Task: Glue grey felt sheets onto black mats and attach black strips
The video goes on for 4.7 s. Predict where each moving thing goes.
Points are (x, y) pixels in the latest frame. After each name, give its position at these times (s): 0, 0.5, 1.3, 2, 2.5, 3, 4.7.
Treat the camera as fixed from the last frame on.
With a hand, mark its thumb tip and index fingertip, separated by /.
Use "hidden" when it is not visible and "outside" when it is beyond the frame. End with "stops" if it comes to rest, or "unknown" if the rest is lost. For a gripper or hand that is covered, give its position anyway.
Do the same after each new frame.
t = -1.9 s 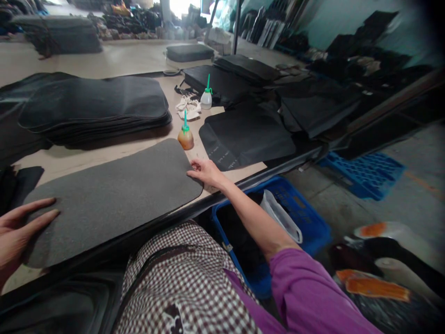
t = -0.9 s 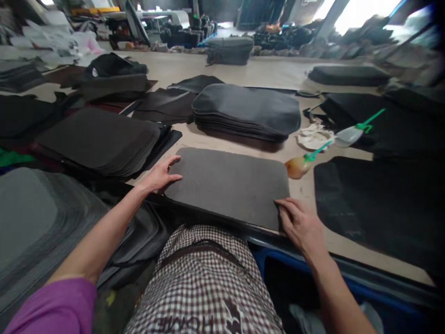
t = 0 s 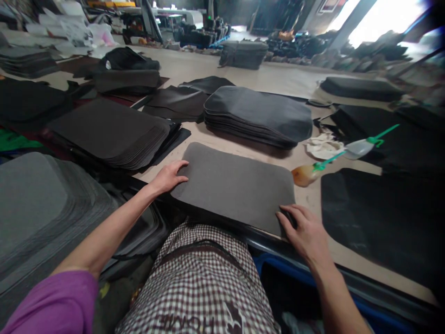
amber glue bottle with green nozzle: (304, 175) (304, 175) (304, 175) (304, 175) (304, 175) hidden (201, 169)
left hand: (188, 178)/(190, 165) (190, 172)/(189, 159) (239, 204)/(241, 183) (214, 175)/(213, 161) stops
right hand: (281, 214)/(282, 209) (282, 212)/(282, 206) (282, 210)/(281, 205) (242, 183)/(250, 169) (266, 181)/(275, 175) unknown

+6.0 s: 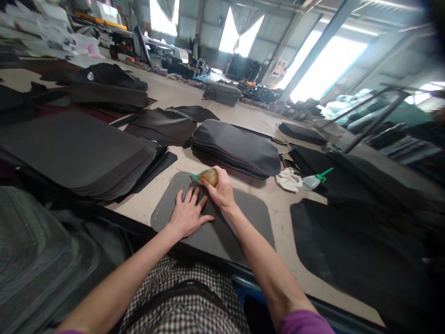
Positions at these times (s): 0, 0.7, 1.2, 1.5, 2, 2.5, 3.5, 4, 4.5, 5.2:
amber glue bottle with green nozzle: (209, 177) (269, 198) (314, 219) (261, 197) (262, 195) (314, 230) (344, 286) (324, 291) (202, 243) (229, 247)
left hand: (213, 216)/(207, 196) (211, 216)/(206, 197) (210, 216)/(205, 197) (210, 215)/(205, 197) (211, 216)/(206, 197) (210, 215)/(205, 197) (208, 215)/(204, 196) (200, 201)/(199, 188) (164, 214)/(166, 206) (165, 212)/(171, 206)
right hand: (204, 180)/(210, 169) (262, 199)/(268, 188) (300, 215)/(311, 207) (251, 196)/(260, 188) (254, 196)/(261, 186) (306, 225)/(314, 221) (332, 280)/(336, 267) (323, 286)/(311, 266) (187, 242)/(195, 219) (215, 245)/(218, 225)

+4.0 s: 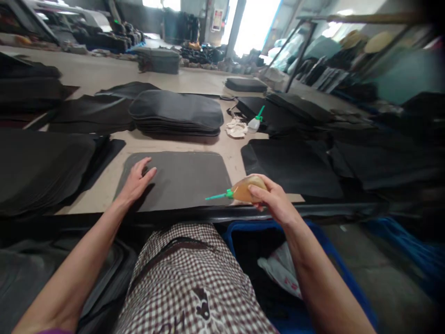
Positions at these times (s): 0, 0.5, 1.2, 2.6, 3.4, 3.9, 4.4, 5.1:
amber glue bottle with green nozzle: (248, 190) (148, 194) (173, 189) (249, 188) (247, 166) (249, 155) (246, 158) (243, 161)
black fabric strip: hidden hidden hidden hidden hidden hidden (97, 151) (211, 190)
left hand: (154, 172)/(152, 161) (124, 197)/(124, 190) (124, 195)/(130, 188) (128, 190)/(134, 191) (139, 193)/(138, 188) (109, 158)/(118, 152) (89, 143)/(89, 136) (198, 226)/(212, 216)
right hand: (247, 188)/(245, 181) (139, 205)/(142, 184) (165, 196)/(166, 181) (248, 188)/(248, 178) (247, 170)/(245, 163) (243, 158)/(250, 151) unknown

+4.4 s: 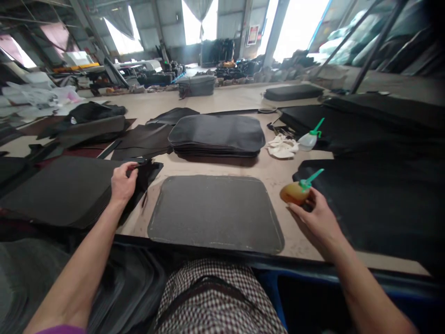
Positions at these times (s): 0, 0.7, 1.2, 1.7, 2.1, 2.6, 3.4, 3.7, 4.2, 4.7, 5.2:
black fabric strip: (141, 178) (252, 255) (249, 258) (242, 219) (241, 213) (242, 211) (239, 210) stops
black fabric strip: hidden hidden hidden hidden hidden hidden hidden hidden hidden (136, 175) (152, 148)
left hand: (136, 170)/(137, 164) (236, 306)/(257, 296) (242, 227)/(237, 233) (233, 180)/(230, 182) (234, 177)/(230, 178) (234, 179)/(233, 181) (237, 186)/(234, 184) (232, 180)/(232, 178) (155, 159)/(158, 158) (144, 154)/(143, 152) (141, 150)/(133, 139)

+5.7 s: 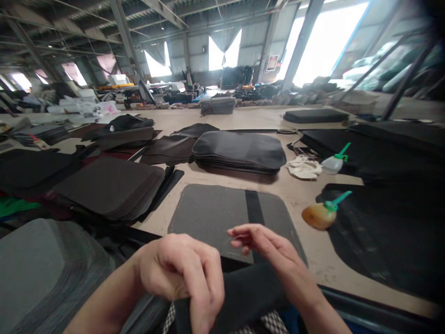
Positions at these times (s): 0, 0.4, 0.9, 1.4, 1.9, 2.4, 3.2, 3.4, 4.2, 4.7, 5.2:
black fabric strip: (240, 293) (214, 264) (222, 234) (212, 230) (207, 213) (206, 213) (202, 213) (202, 213) (204, 212) (206, 216) (206, 216)
black mat with printed lettering: (388, 234) (388, 234) (388, 234) (388, 234) (388, 234) (388, 234) (388, 234) (388, 234) (388, 234) (388, 234) outside
left hand: (197, 309)/(197, 331) (207, 253)/(212, 258) (202, 207)/(212, 209) (206, 194)/(203, 198) (208, 186)/(205, 187) (208, 186)/(205, 186) (206, 192)/(207, 191) (206, 193)/(208, 191) (208, 193)/(208, 191) (211, 182)/(206, 183) (222, 180)/(216, 174)
right hand: (249, 232)/(230, 240) (226, 269)/(211, 269) (216, 229)/(216, 235) (215, 231)/(216, 216) (210, 227)/(210, 219) (207, 227)/(207, 220) (199, 238)/(199, 239) (202, 240)/(198, 240) (195, 252)/(193, 241) (212, 255)/(206, 245) (396, 288)/(365, 262)

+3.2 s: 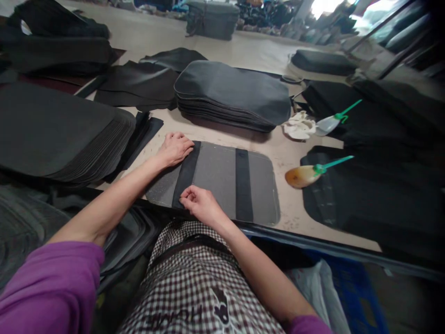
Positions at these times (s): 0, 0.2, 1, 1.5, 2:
black mat with printed lettering: (369, 197) (369, 197) (369, 197) (369, 197) (414, 208)
left hand: (192, 149)/(193, 147) (192, 150)/(193, 147) (194, 150)/(194, 147) (198, 137)/(191, 137) (214, 134)/(205, 126)
right hand: (183, 200)/(182, 201) (186, 201)/(182, 201) (179, 214)/(176, 203) (198, 219)/(191, 209) (339, 230)/(325, 213)

